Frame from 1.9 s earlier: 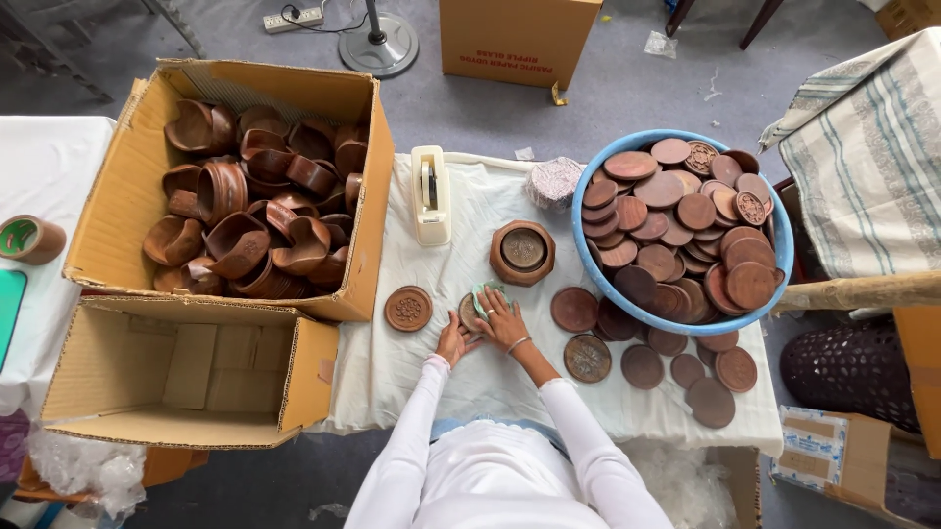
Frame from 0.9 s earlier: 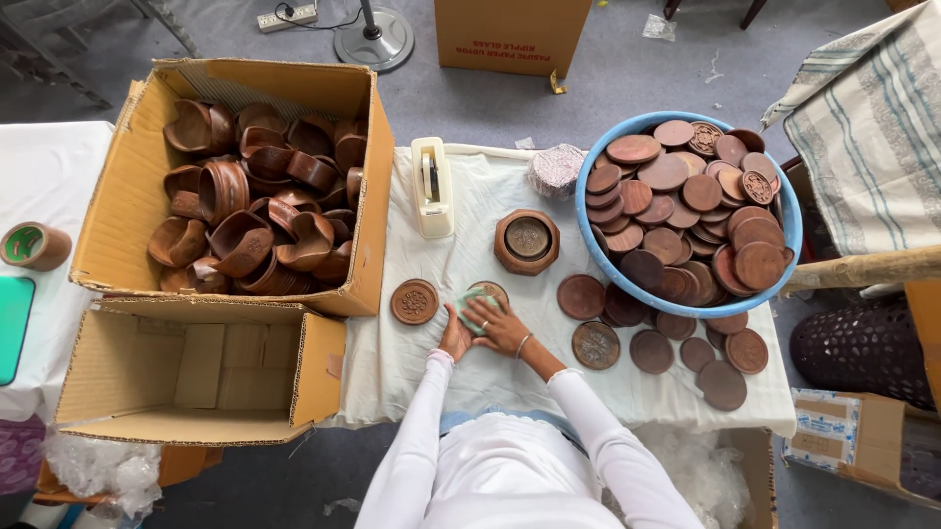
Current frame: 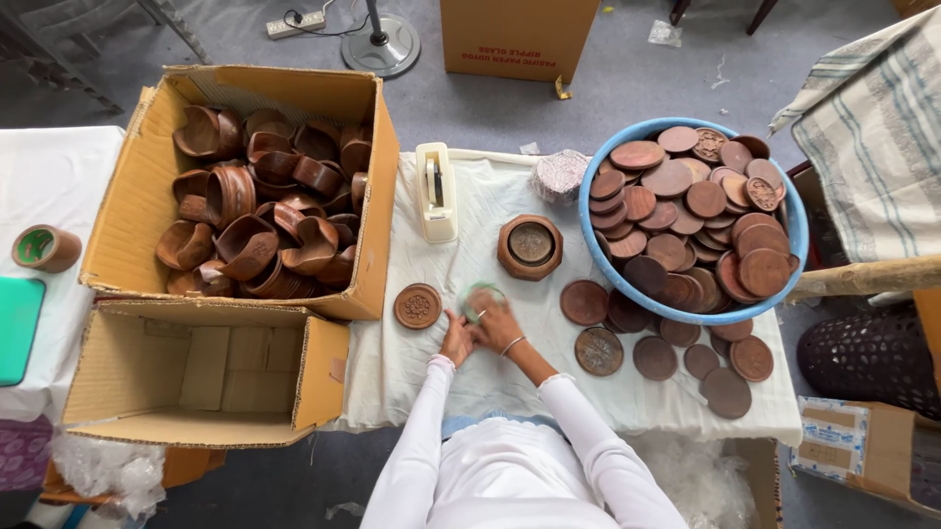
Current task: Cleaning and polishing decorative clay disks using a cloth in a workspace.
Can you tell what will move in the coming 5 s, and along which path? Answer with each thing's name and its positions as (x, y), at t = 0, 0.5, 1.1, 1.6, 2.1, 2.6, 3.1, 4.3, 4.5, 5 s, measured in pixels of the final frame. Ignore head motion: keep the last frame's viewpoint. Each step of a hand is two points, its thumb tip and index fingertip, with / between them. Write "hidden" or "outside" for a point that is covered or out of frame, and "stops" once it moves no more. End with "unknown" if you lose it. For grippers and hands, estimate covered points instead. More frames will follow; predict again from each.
green cloth: (478, 300) (499, 294) (493, 308) (477, 300) (495, 293) (493, 297) (485, 290) (475, 301) (488, 308) (471, 301)
left hand: (449, 301)/(482, 301) (448, 305)/(478, 302) (450, 305)/(471, 296) (464, 307)/(468, 294) (461, 310)/(462, 295) (457, 306)/(470, 302) (458, 304)/(471, 301) (462, 291)/(470, 284) (456, 296)/(472, 298) (442, 292)/(466, 306)
right hand: (469, 329)/(467, 299) (480, 319)/(488, 285) (486, 339)/(485, 303) (468, 329)/(462, 298) (475, 310)/(486, 280) (476, 317)/(486, 288) (469, 311)/(468, 283) (469, 327)/(462, 298) (481, 337)/(476, 307) (460, 328)/(453, 301)

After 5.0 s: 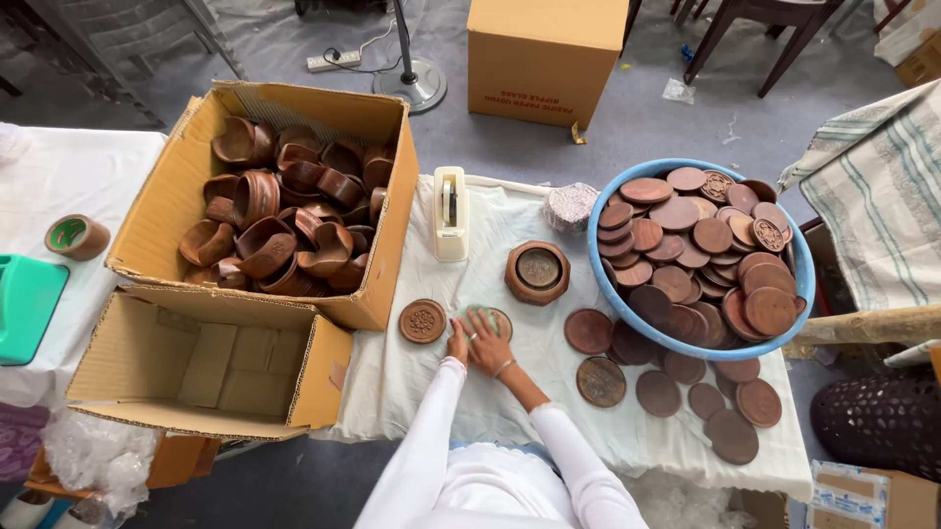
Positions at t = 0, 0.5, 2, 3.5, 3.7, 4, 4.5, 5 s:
green cloth: (476, 317) (502, 319) (480, 317) (470, 315) (484, 325) (484, 307) (503, 312) (474, 310)
right hand: (463, 343)/(459, 316) (482, 340)/(493, 308) (465, 347)/(460, 320) (458, 347)/(453, 317) (473, 360)/(470, 324) (468, 327)/(478, 294) (493, 338)/(497, 304) (465, 341)/(456, 314)

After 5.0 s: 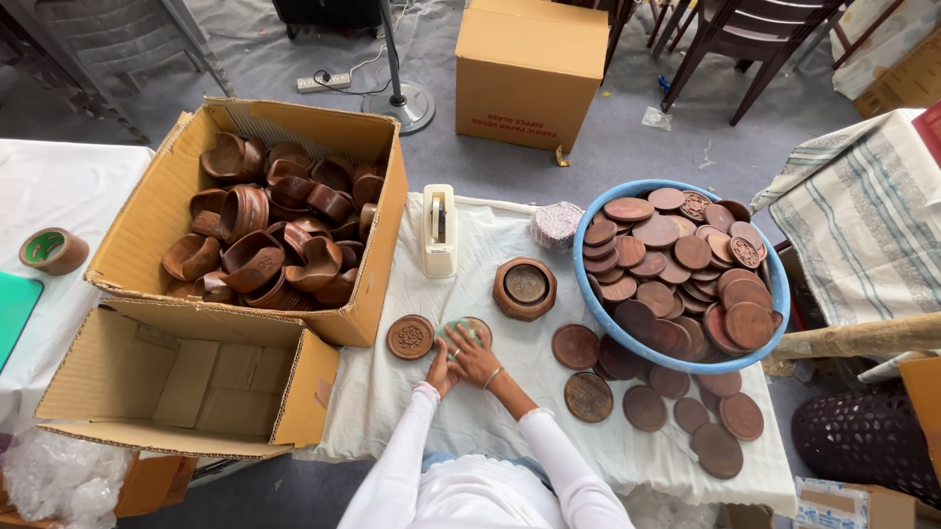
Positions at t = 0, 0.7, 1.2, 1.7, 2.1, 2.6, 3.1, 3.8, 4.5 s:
green cloth: (456, 332) (460, 331) (465, 333) (488, 330) (473, 337) (484, 335) (481, 321) (494, 338) (473, 336)
left hand: (439, 333)/(468, 338) (469, 353)/(463, 337) (473, 360)/(466, 342) (478, 352)/(469, 341) (464, 344)/(458, 337) (465, 346)/(462, 339) (458, 350)/(454, 344) (466, 360)/(453, 347) (465, 352)/(455, 344)
right hand: (446, 364)/(439, 336) (458, 358)/(445, 332) (464, 332)/(458, 323) (487, 338)/(483, 325) (475, 344)/(475, 321) (477, 347)/(481, 313) (482, 345)/(480, 312) (490, 339)/(491, 326) (480, 341)/(478, 326)

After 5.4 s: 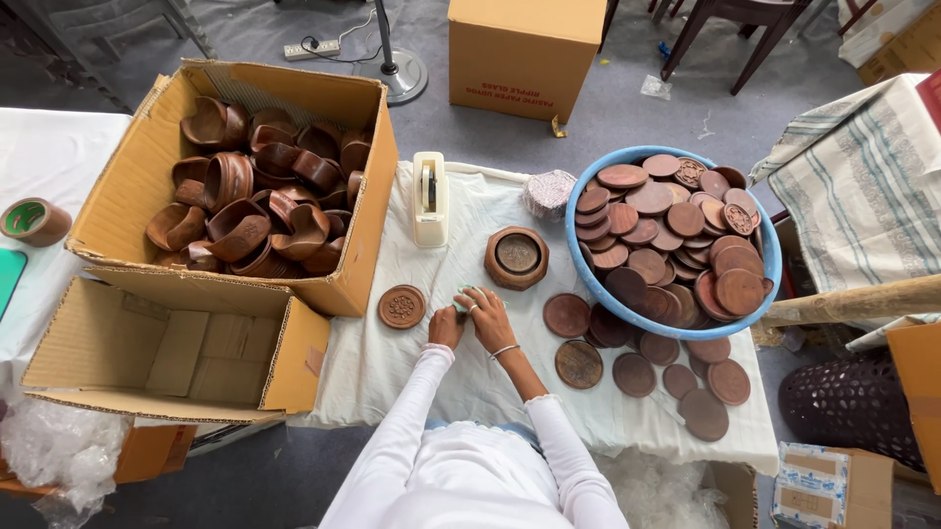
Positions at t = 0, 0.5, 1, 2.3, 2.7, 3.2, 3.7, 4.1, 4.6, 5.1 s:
green cloth: (465, 300) (465, 299) (476, 305) (467, 290) (482, 301) (471, 290) (490, 306) (467, 305) stops
left hand: (466, 314)/(459, 315) (458, 319)/(460, 315) (466, 315)/(472, 304) (465, 316)/(460, 312) (465, 322)/(467, 306) (472, 321)/(472, 318) (475, 310)/(463, 298) (446, 302)/(468, 299) (435, 308)/(465, 307) (434, 310)/(457, 308)
right hand: (474, 313)/(456, 295) (469, 315)/(459, 296) (483, 311)/(476, 298) (470, 311)/(457, 297) (490, 301)/(489, 288) (476, 314)/(459, 299) (494, 313)/(495, 294) (463, 333)/(460, 306) (463, 342)/(461, 312) (463, 341)/(465, 308)

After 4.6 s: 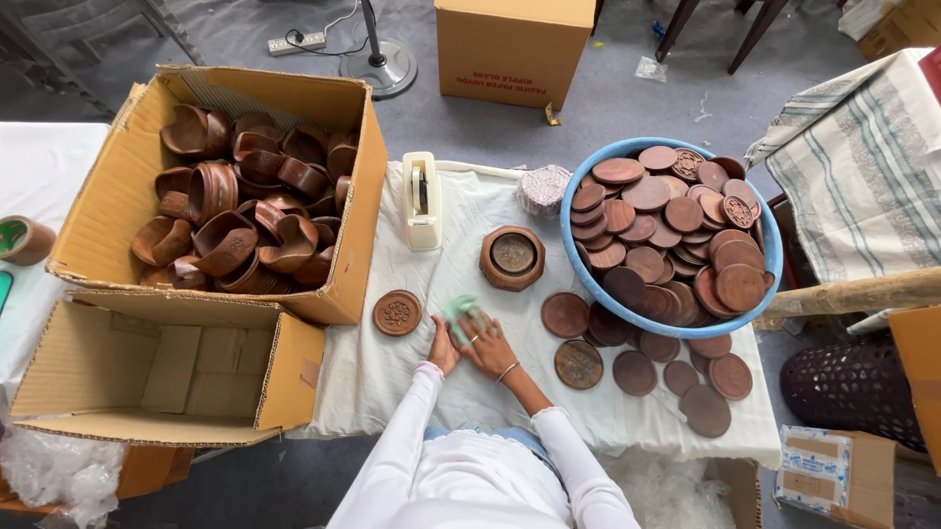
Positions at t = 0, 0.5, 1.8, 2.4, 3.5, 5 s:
green cloth: (460, 313) (467, 312) (468, 304) (492, 322) (469, 309) (504, 314)
brown clay disk: (463, 328) (463, 331) (511, 261) (512, 253) (513, 261) (513, 261)
carved brown clay disk: (397, 312) (397, 312) (397, 312) (397, 312) (398, 316) (474, 321)
left hand: (432, 313)/(463, 310) (431, 315)/(455, 311) (512, 283)/(525, 268) (530, 291)/(523, 261) (430, 330)/(400, 300) (460, 307)/(455, 304)
right hand: (461, 347)/(458, 317) (461, 346)/(462, 313) (479, 344)/(480, 330) (477, 342)/(476, 325) (466, 341)/(472, 319) (500, 322)/(512, 301)

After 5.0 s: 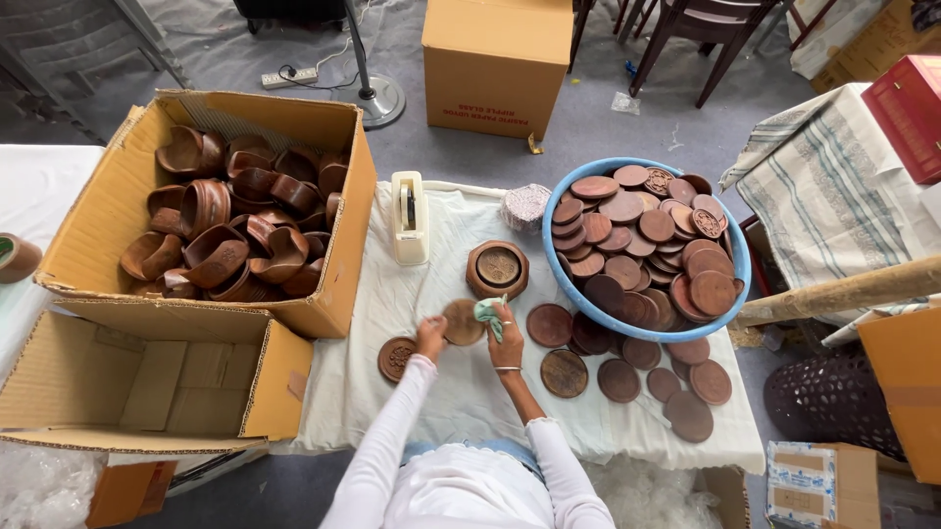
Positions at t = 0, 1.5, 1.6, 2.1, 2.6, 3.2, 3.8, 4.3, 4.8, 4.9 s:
green cloth: (490, 313) (478, 316) (479, 316) (461, 323) (460, 324) (477, 318) (480, 321) (470, 326) (448, 324) (452, 327)
carved brown clay disk: (462, 322) (478, 334) (479, 335) (475, 329) (472, 325) (471, 332) (473, 326) stops
left hand: (448, 312)/(443, 310) (467, 340)/(467, 335) (466, 339)/(467, 335) (460, 334)/(460, 326) (453, 328)/(456, 320) (451, 330)/(459, 325) (440, 323)/(459, 325) (440, 322)/(456, 323) (433, 318)/(447, 318) (433, 317)/(454, 322)
right hand: (486, 321)/(497, 300) (476, 333)/(476, 309) (476, 331)/(478, 307) (458, 349)/(456, 323) (454, 352)/(454, 324) (467, 338)/(474, 312) (472, 329)/(480, 305) (463, 344)/(468, 315) (443, 357)/(437, 326) (450, 360)/(444, 329)

